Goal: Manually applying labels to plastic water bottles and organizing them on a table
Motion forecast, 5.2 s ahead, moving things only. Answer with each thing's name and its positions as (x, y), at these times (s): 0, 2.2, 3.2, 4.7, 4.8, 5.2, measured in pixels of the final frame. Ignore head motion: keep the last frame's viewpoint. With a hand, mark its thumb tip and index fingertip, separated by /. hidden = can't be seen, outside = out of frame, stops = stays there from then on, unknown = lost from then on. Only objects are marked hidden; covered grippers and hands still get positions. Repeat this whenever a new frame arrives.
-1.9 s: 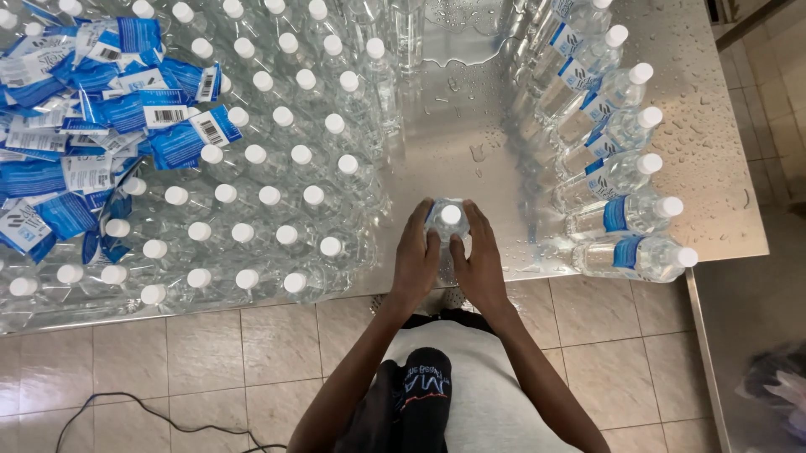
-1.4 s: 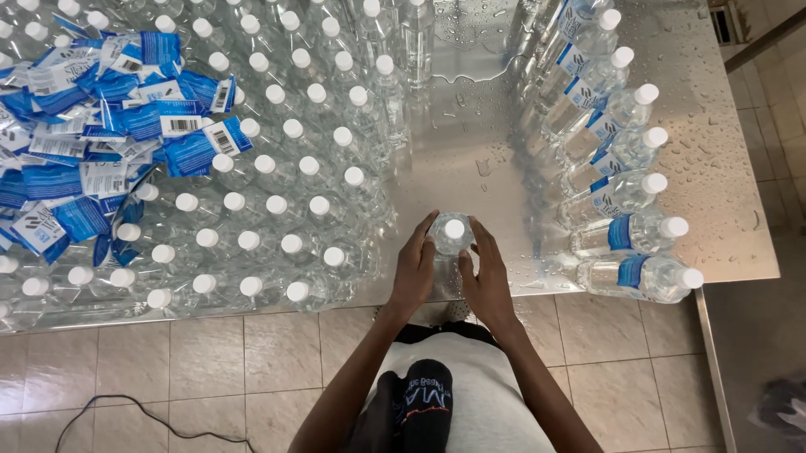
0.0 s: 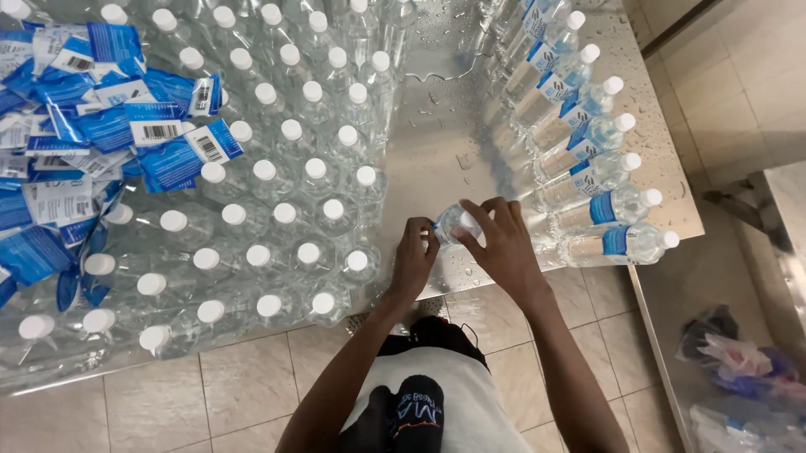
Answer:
clear water bottle with white cap: (456, 226) hidden outside stops
clear water bottle with white cap: hidden (410, 32) (445, 185) (473, 168) stops
blue and white label sleeve: hidden hidden (211, 198) (507, 245) (496, 243) (481, 249)
left hand: (432, 233)/(431, 230) (328, 405)/(330, 377) (166, 210)/(158, 208) (509, 239)/(490, 225) (498, 233)/(483, 227) (496, 233)/(480, 231)
right hand: (455, 231)/(464, 200) (390, 4)/outside (454, 192)/(453, 170) (516, 200)/(520, 206) (508, 208)/(516, 196) (492, 259)/(496, 234)

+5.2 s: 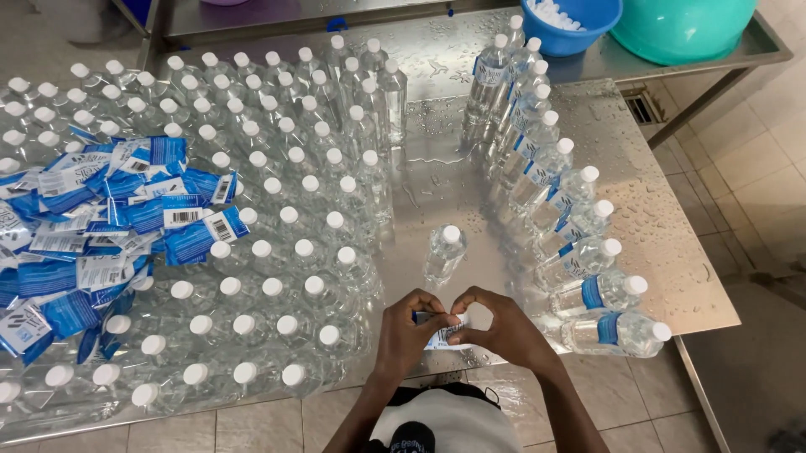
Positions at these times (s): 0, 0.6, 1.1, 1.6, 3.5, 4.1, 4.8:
blue and white label sleeve: (442, 331) (452, 312) (453, 317) (454, 319) (400, 328) (464, 336) (458, 337)
left hand: (457, 316)/(442, 312) (450, 305)/(438, 290) (451, 292)/(443, 298) (438, 300)/(456, 300) (390, 318)/(409, 322) (442, 340)/(451, 332) (443, 309)/(446, 292)
right hand: (451, 341)/(458, 316) (459, 310)/(461, 296) (457, 303)/(458, 306) (468, 303)/(458, 303) unknown

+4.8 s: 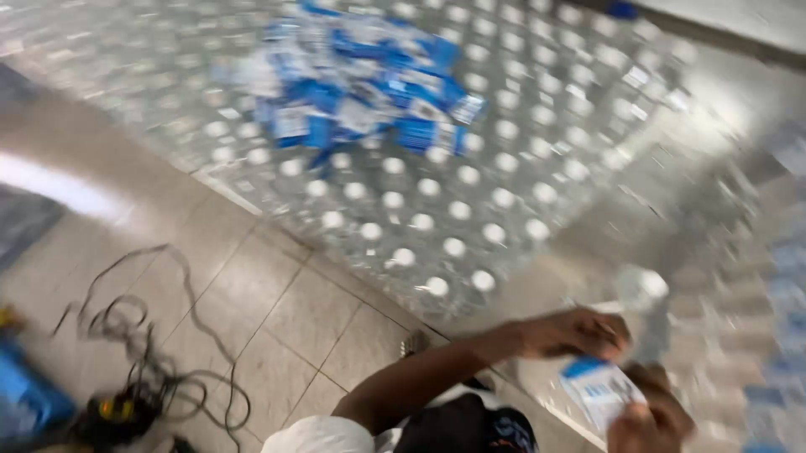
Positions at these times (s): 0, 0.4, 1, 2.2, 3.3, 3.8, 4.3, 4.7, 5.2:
clear water bottle with white cap: (626, 292) (626, 292) (626, 292) (626, 292) (645, 280) (657, 276) (649, 282) stops
blue and white label sleeve: (602, 391) (557, 364) (492, 325) (683, 270) (675, 260) (683, 253) (673, 275) (675, 269) (662, 273)

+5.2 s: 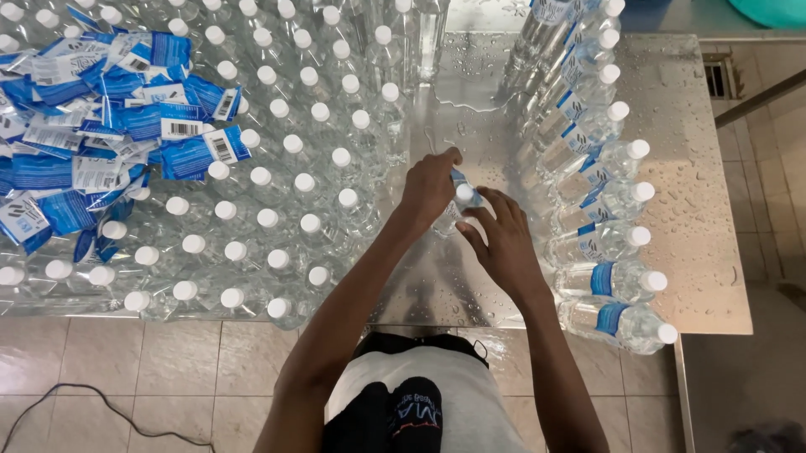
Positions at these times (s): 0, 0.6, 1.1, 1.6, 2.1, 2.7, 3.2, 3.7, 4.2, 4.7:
clear water bottle with white cap: (458, 208) (457, 209) (458, 215) (453, 228) stops
blue and white label sleeve: (466, 191) (465, 193) (459, 209) (452, 221) (452, 224) stops
left hand: (446, 180)/(458, 163) (454, 182)/(464, 173) (444, 208)/(452, 171) (450, 240)/(441, 198) (448, 235)/(448, 194) (434, 227)/(444, 199) (435, 229)/(445, 200) (440, 231)/(444, 199) (432, 230)/(441, 204) (425, 227)/(434, 207)
right hand: (456, 225)/(465, 217) (489, 212)/(493, 193) (436, 237)/(467, 198) (488, 238)/(491, 209) (478, 231)/(478, 200) (473, 233)/(478, 207) (468, 236)/(478, 212) (462, 237)/(482, 213) (464, 243)/(481, 219) (464, 247)/(483, 220)

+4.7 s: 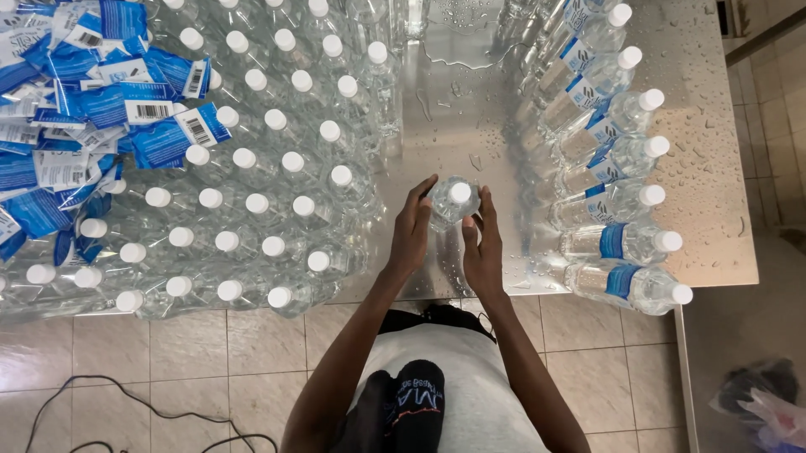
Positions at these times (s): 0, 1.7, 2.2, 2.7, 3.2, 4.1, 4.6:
clear water bottle with white cap: (453, 203) outside outside outside stops
clear water bottle with white cap: (384, 86) (384, 86) (384, 86) (384, 86) (389, 92) (438, 200) (438, 200)
blue and white label sleeve: (453, 203) outside stops
blue and white label sleeve: hidden hidden hidden hidden hidden (48, 149) (86, 133)
right hand: (469, 220)/(487, 190) (507, 38)/(516, 31) (494, 34)/(503, 5) (444, 99)/(447, 66) (370, 123)/(385, 110) (453, 231)/(487, 192) (483, 253)/(513, 216)

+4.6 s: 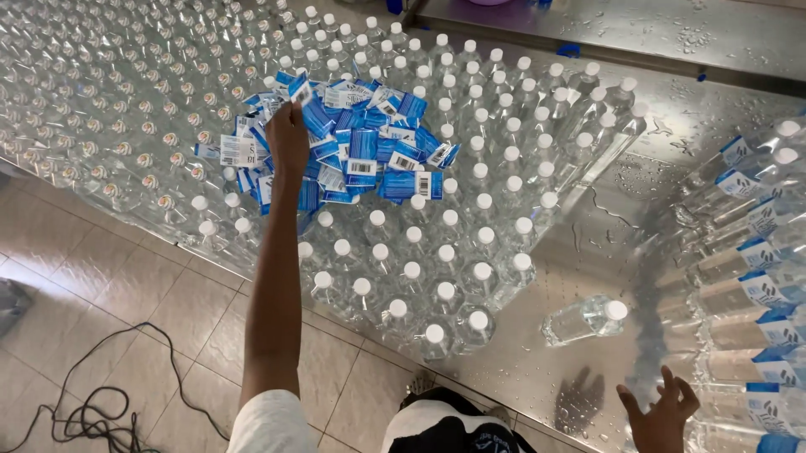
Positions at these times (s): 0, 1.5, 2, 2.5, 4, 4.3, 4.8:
blue and white label sleeve: (298, 91) (558, 396) (611, 396) (617, 389) (616, 379) (616, 377) (615, 392)
left hand: (296, 103)/(306, 120) (583, 330)/(588, 372) (607, 330)/(590, 370) (620, 348)/(623, 365) (609, 376)/(607, 360) (583, 341)/(599, 346) (614, 372)/(611, 365)
right hand: (621, 392)/(664, 370) (546, 380)/(556, 398) (638, 361)/(646, 377) (610, 388)/(628, 377) (622, 365)/(620, 364) (627, 365)/(625, 360) (619, 376)/(623, 374)

